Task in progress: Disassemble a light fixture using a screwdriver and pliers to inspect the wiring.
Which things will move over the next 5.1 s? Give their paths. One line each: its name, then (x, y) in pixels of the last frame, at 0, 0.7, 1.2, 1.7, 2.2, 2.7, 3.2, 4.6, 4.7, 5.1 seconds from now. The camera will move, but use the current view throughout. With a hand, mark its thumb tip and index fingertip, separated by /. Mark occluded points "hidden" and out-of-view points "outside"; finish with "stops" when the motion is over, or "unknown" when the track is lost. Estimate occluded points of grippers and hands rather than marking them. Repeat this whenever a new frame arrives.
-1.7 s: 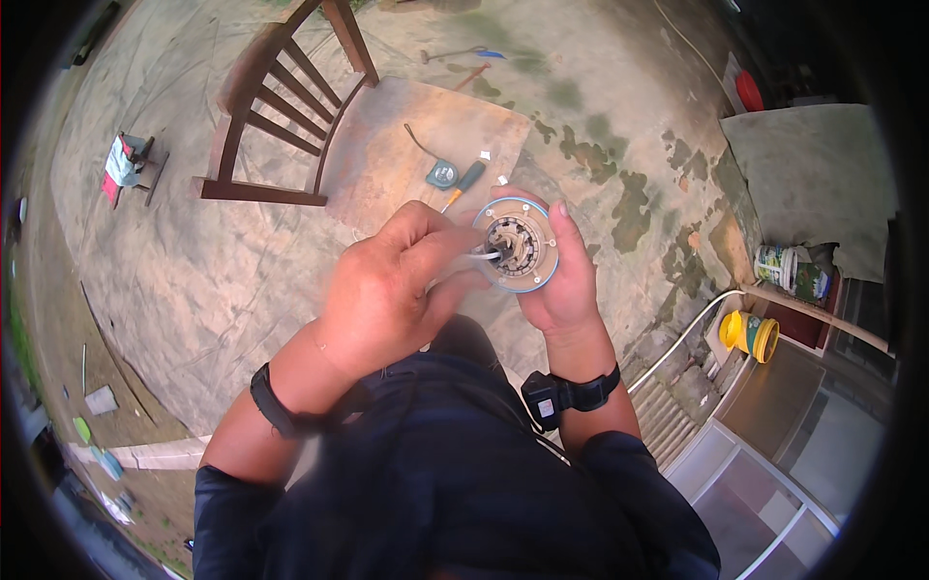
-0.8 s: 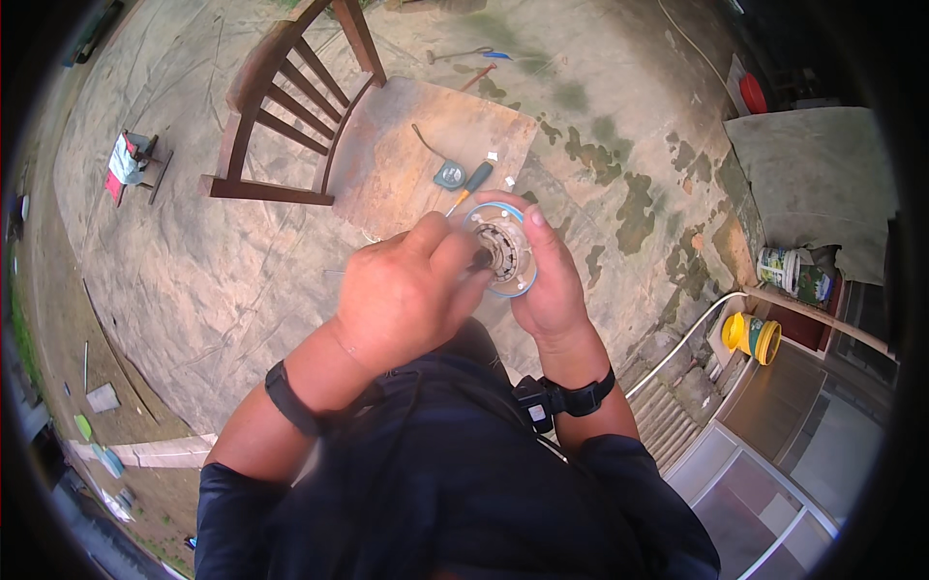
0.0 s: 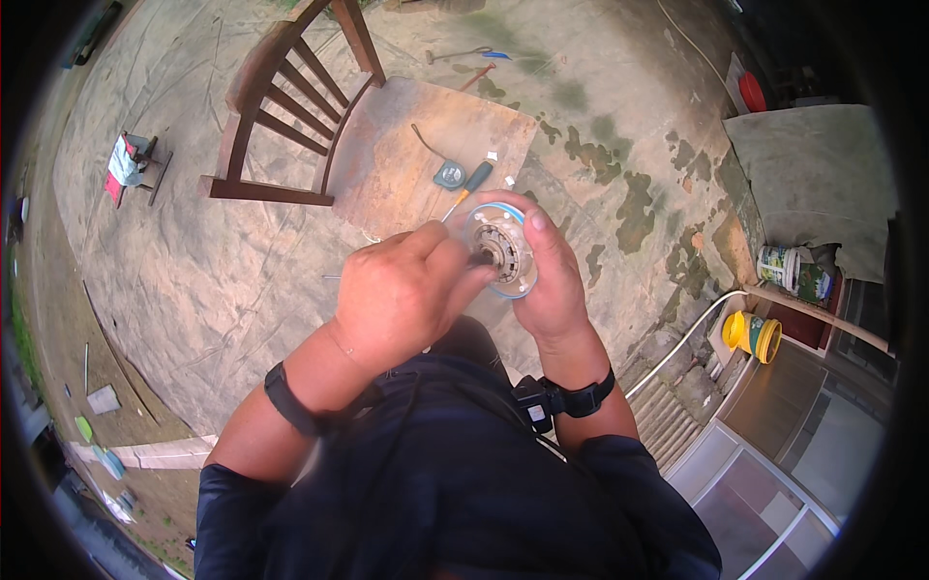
round white light fixture with blue rim and cord: (499, 251) (496, 252) (500, 238) (501, 235) (513, 231) (503, 237) (507, 239) (541, 231) (540, 232) (533, 236)
yellow and black screwdriver: hidden hidden hidden hidden hidden hidden (368, 242) (357, 237) (380, 244) (409, 240)
left hand: (482, 275)/(459, 257) (468, 284)/(458, 255) (467, 271)/(452, 249) (468, 266)/(453, 247) (455, 259)/(449, 242) (451, 257)/(447, 243) (375, 254)/(399, 226) (345, 247)/(330, 216) (367, 251)/(352, 218) (400, 255)/(387, 219)
right hand: (530, 212)/(484, 196) (516, 223)/(483, 200) (491, 264)/(486, 193) (492, 258)/(490, 188) (516, 235)/(502, 180) (519, 232)/(486, 197) (528, 225)/(480, 197) (571, 221)/(524, 183) (567, 222)/(521, 184) (566, 221)/(511, 187)

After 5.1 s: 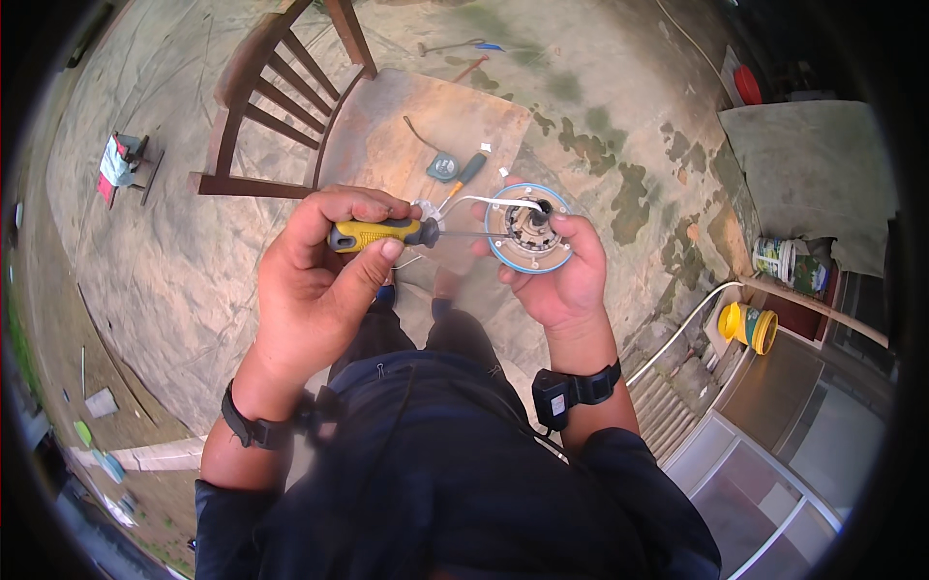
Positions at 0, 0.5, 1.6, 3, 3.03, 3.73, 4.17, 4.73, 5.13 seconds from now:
round white light fixture with blue rim and cord: (530, 228) (526, 228) (536, 227) (521, 231) (521, 231) (487, 222) (475, 230) (452, 240) (454, 244)
yellow and black screwdriver: (402, 233) (407, 244) (398, 236) (385, 207) (385, 207) hidden hidden hidden hidden
left hand: (393, 248)/(380, 212) (400, 260)/(390, 221) (382, 249)/(368, 201) (365, 216)/(354, 162) (365, 216)/(353, 163) (482, 267)/(448, 238) (461, 267)/(460, 232) (440, 280)/(460, 242) (441, 279)/(457, 240)
right hand: (563, 212)/(506, 177) (569, 201)/(507, 177) (605, 187)/(513, 166) (600, 182)/(495, 170) (597, 182)/(494, 171) (525, 215)/(479, 182) (480, 276)/(482, 183) (429, 309)/(472, 225) (429, 306)/(464, 205)

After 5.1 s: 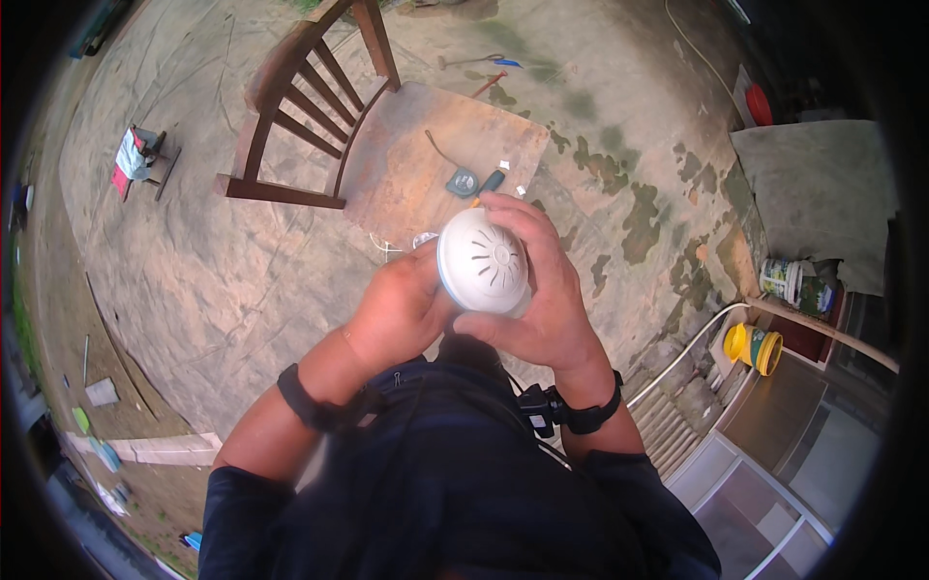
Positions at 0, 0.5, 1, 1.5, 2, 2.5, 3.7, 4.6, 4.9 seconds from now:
round white light fixture with blue rim and cord: (482, 261) (500, 263) (493, 249) (494, 256) (485, 237) (503, 242) (488, 237) (542, 273) (546, 303)
yellow and black screwdriver: hidden hidden hidden hidden hidden (417, 250) (424, 252) (371, 265) (380, 242)
left hand: (465, 294)/(483, 257) (494, 311)/(473, 294) (498, 282)/(465, 285) (498, 286)/(464, 291) (484, 263)/(468, 281) (459, 243)/(450, 233) (455, 242)/(456, 248) (363, 244)/(363, 235) (363, 237)/(366, 242)
right hand: (457, 320)/(496, 226) (504, 295)/(487, 232) (521, 234)/(491, 222) (527, 228)/(488, 232) (505, 255)/(489, 213) (540, 220)/(518, 209) (479, 266)/(505, 200) (565, 258)/(535, 245) (569, 288)/(534, 280)

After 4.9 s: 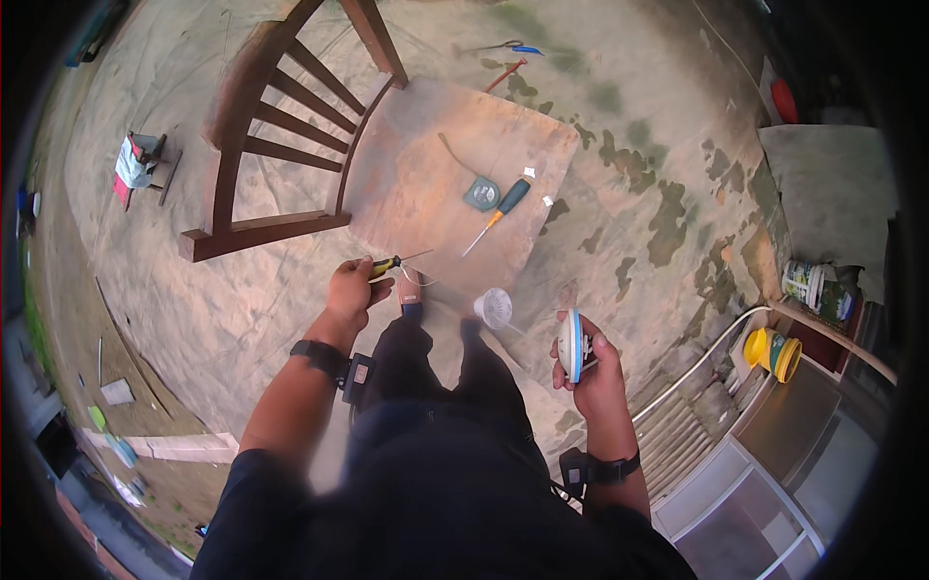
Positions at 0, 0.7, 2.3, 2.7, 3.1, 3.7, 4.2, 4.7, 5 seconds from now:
round white light fixture with blue rim and cord: (572, 347) (601, 387) (156, 525) (163, 539) (164, 547) (178, 562) (195, 574) outside outside
yellow and black screwdriver: (388, 265) (405, 221) hidden hidden hidden hidden hidden hidden hidden
left hand: (369, 259)/(373, 262) (365, 277)/(361, 267) (366, 555)/(372, 548) (358, 563)/(364, 556) (328, 562)/(333, 557) (312, 577)/(318, 573) (308, 579)/(312, 576) outside outside
right hand: (600, 333)/(560, 317) (635, 371)/(570, 341) (149, 533)/(156, 518) (156, 545)/(165, 536) (160, 553)/(164, 544) (175, 566)/(180, 561) (193, 577)/(196, 573) outside outside

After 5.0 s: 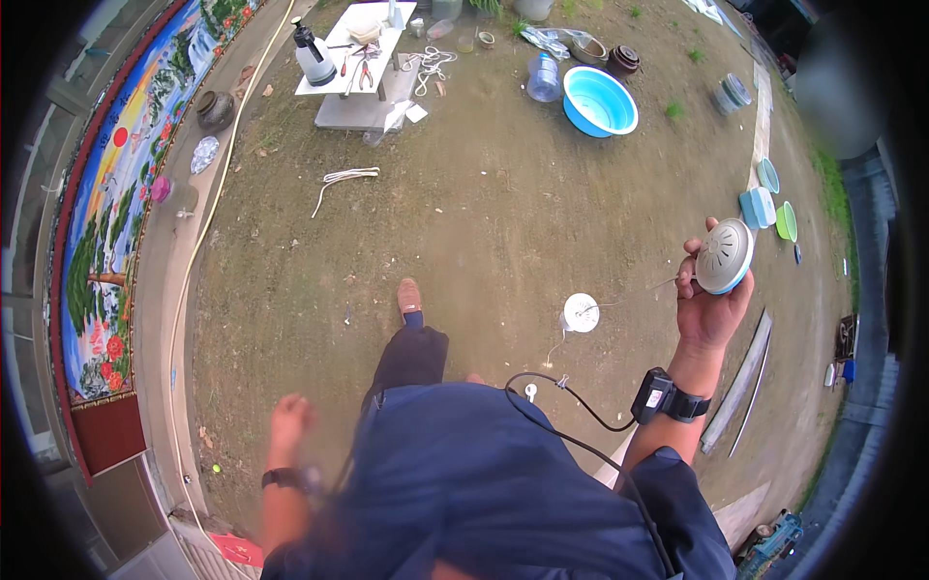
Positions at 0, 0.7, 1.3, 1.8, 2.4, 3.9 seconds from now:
round white light fixture with blue rim and cord: (724, 257) (621, 54) (515, 43) (487, 54) (488, 50) (599, 44)
red-handled pliers: (366, 71) (366, 71) (366, 71) (365, 82) (373, 80) (548, 26)
left hand: (302, 397)/(302, 393) (329, 142)/(323, 153) (374, 90)/(359, 94) (374, 101)/(352, 98) (372, 96)/(369, 104) (512, 26)/(544, 38)
right hand: (752, 262)/(712, 221) (635, 44)/(612, 47) (520, 32)/(521, 47) (492, 44)/(494, 63) (494, 41)/(495, 58) (584, 43)/(622, 43)

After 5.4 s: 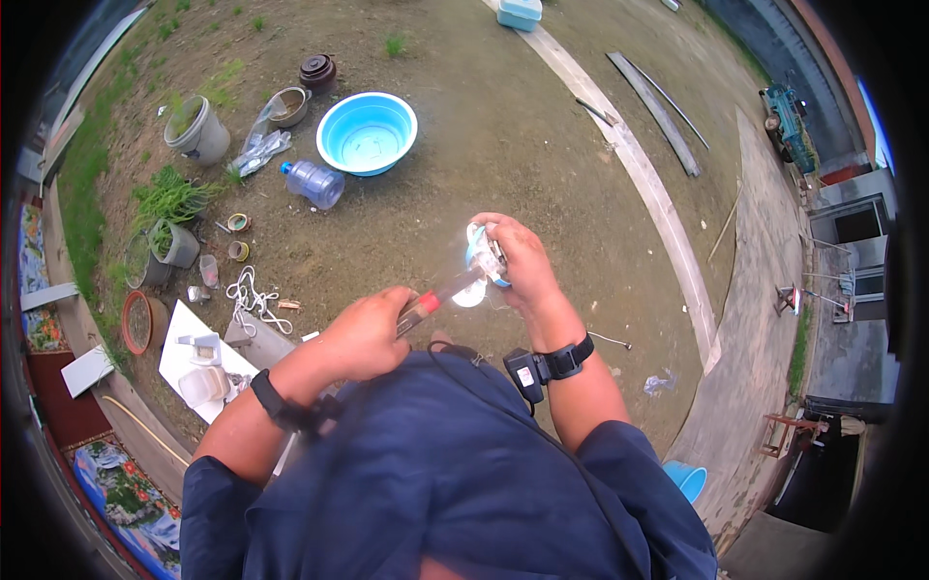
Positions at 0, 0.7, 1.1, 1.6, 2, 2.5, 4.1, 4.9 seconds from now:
round white light fixture with blue rim and cord: (483, 261) (480, 258) (490, 265) (480, 282) (476, 289) (475, 285) (479, 287) (468, 300)
red-handled pliers: (427, 304) (412, 308) (416, 306) (417, 317) (415, 325) (419, 316) (415, 304) (407, 318)
left hand: (404, 338)/(413, 304) (390, 343)/(400, 313) (386, 339)/(410, 299) (387, 344)/(396, 321) (395, 349)/(392, 335) (412, 341)/(412, 322) (381, 326)/(399, 295) (370, 341)/(381, 318)
right hand: (490, 228)/(473, 220) (501, 230)/(486, 220) (493, 248)/(492, 225) (477, 272)/(472, 252) (477, 278)/(469, 260) (480, 264)/(458, 253) (478, 290)/(477, 265) (468, 311)/(462, 286)

